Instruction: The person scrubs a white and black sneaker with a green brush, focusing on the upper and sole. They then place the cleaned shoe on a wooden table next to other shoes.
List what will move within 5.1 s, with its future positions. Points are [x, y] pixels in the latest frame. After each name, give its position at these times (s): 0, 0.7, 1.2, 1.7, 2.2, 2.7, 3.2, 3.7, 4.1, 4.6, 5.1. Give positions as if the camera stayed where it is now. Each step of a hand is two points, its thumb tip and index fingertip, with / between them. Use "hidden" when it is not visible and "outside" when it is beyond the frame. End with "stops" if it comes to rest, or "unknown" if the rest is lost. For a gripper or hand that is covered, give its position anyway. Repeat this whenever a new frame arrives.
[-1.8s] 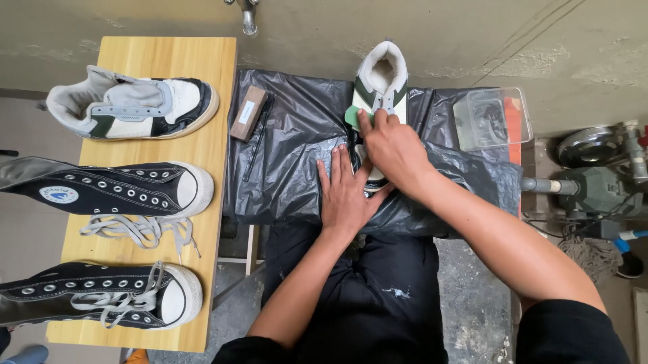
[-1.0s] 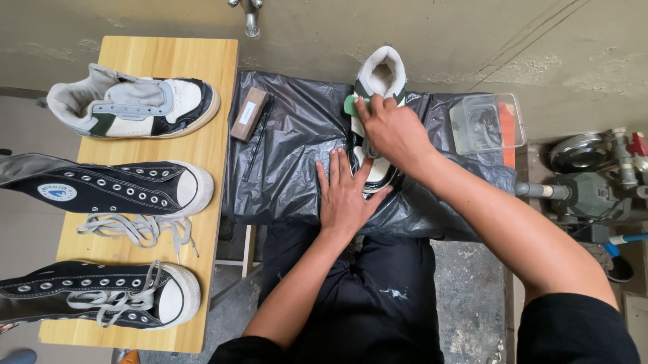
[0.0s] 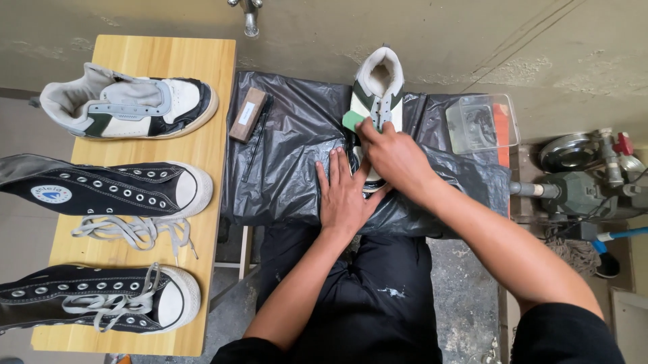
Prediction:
green scrub brush: [357, 124] [360, 117] [371, 106] [363, 142] [390, 183] [381, 180] [410, 105] [389, 179] [405, 118] [412, 151] [390, 151]
left hand: [390, 190]/[370, 157] [391, 190]/[369, 157] [390, 189]/[370, 159] [387, 192]/[369, 159] [386, 195]/[346, 150] [383, 193]/[343, 150] [390, 192]/[347, 147] [384, 192]/[350, 145] [390, 190]/[353, 144] stops
right hand: [376, 145]/[365, 130] [380, 138]/[362, 123] [395, 129]/[375, 114] [387, 167]/[368, 146] [423, 200]/[395, 187] [414, 196]/[387, 185] [413, 126]/[411, 101] [406, 195]/[388, 180] [413, 147]/[405, 122] [428, 179]/[414, 156] [402, 181]/[388, 156]

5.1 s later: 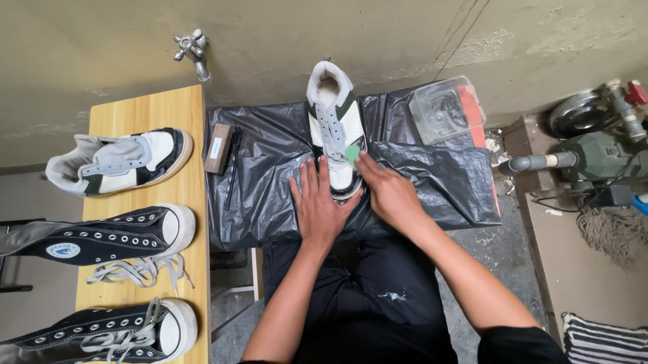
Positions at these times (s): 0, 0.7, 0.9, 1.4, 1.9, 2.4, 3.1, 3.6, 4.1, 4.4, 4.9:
green scrub brush: [355, 157] [355, 149] [354, 182] [344, 137] [373, 122] [357, 177] [336, 155] [347, 120] [356, 124] [348, 125] [368, 103]
left hand: [361, 194]/[323, 157] [361, 195]/[324, 159] [358, 196]/[324, 159] [362, 195]/[324, 159] [362, 194]/[324, 159] [361, 194]/[325, 158] [360, 194]/[326, 161] [360, 192]/[336, 169] stops
right hand: [373, 183]/[355, 162] [370, 176]/[355, 154] [374, 202]/[354, 188] [369, 163]/[347, 143] [388, 150]/[374, 125] [379, 190]/[357, 179] [364, 175]/[339, 161] [373, 144]/[349, 127] [379, 148]/[355, 130] [370, 152]/[349, 132] [385, 126]/[368, 104]

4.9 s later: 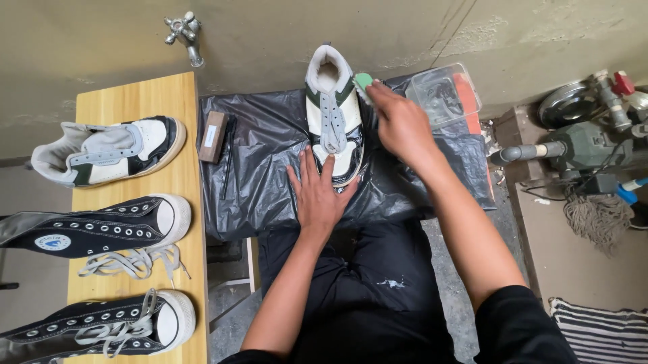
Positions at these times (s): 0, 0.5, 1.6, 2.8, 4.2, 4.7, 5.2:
green scrub brush: [367, 87] [345, 167] [353, 142] [364, 133] [351, 186] [341, 181] [353, 103]
left hand: [357, 179]/[332, 157] [351, 184]/[331, 155] [357, 181]/[315, 149] [356, 181]/[324, 153] [349, 189]/[309, 154] [349, 189]/[309, 155] [359, 184]/[311, 148]
right hand: [383, 110]/[366, 88] [363, 184]/[345, 172] [369, 172]/[353, 149] [376, 151]/[363, 135] [380, 197]/[352, 187] [372, 199]/[345, 187] [366, 134]/[353, 114]

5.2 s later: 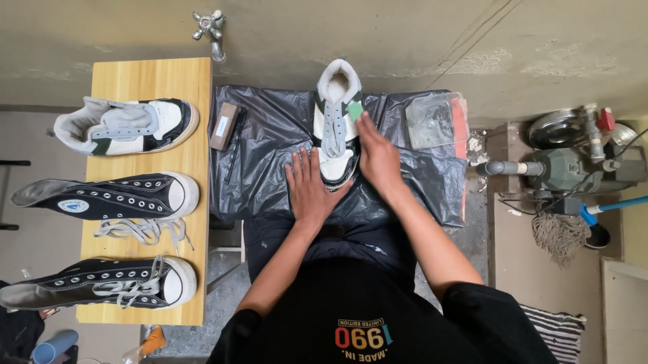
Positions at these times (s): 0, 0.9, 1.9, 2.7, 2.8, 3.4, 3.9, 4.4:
green scrub brush: [356, 113] [356, 127] [346, 148] [316, 126] [314, 137] [325, 118] [326, 101] [335, 150]
left hand: [351, 185]/[313, 148] [352, 184]/[317, 148] [351, 184]/[318, 149] stops
right hand: [364, 143]/[355, 123] [365, 154]/[355, 131] [359, 173]/[344, 155] [326, 148]/[319, 133] [334, 155]/[319, 145] [346, 144]/[328, 126] [351, 127]/[330, 107] [352, 164]/[336, 151]

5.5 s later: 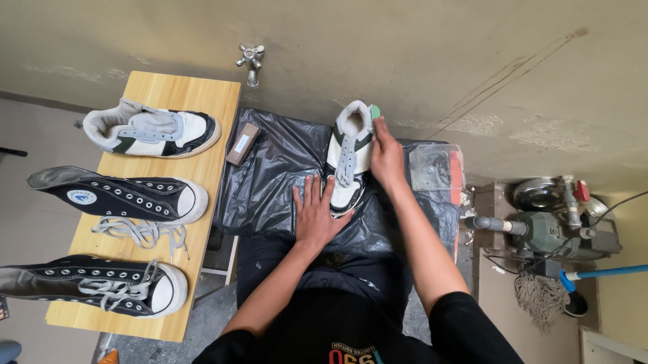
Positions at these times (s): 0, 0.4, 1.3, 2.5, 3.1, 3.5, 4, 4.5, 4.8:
green scrub brush: [376, 116] [351, 183] [351, 202] [364, 174] [367, 145] [346, 207] [359, 166] [377, 150] [359, 170]
right hand: [376, 140]/[374, 119] [357, 209]/[347, 190] [364, 217]/[350, 204] [375, 205]/[364, 181] [374, 171]/[365, 150] [360, 223]/[344, 209] [367, 193]/[356, 173] [383, 171]/[378, 152] [366, 196]/[356, 176]

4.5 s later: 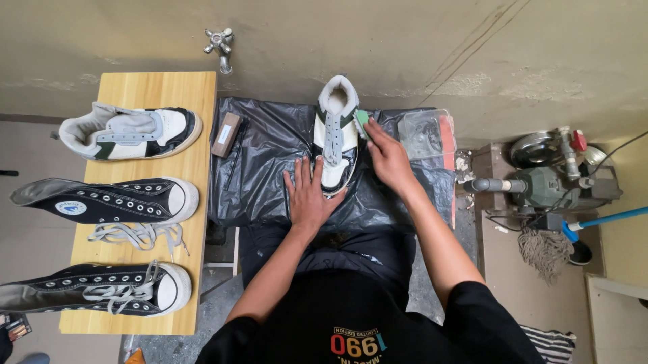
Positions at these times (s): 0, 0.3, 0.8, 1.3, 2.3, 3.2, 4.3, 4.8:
green scrub brush: [362, 122] [347, 146] [362, 120] [339, 184] [367, 123] [317, 114] [328, 153] [340, 147]
right hand: [370, 144]/[364, 125] [357, 171]/[345, 153] [369, 143]/[361, 123] [354, 196]/[338, 185] [373, 146]/[364, 124] [342, 140]/[321, 122] [345, 171]/[327, 159] [356, 174]/[338, 156]

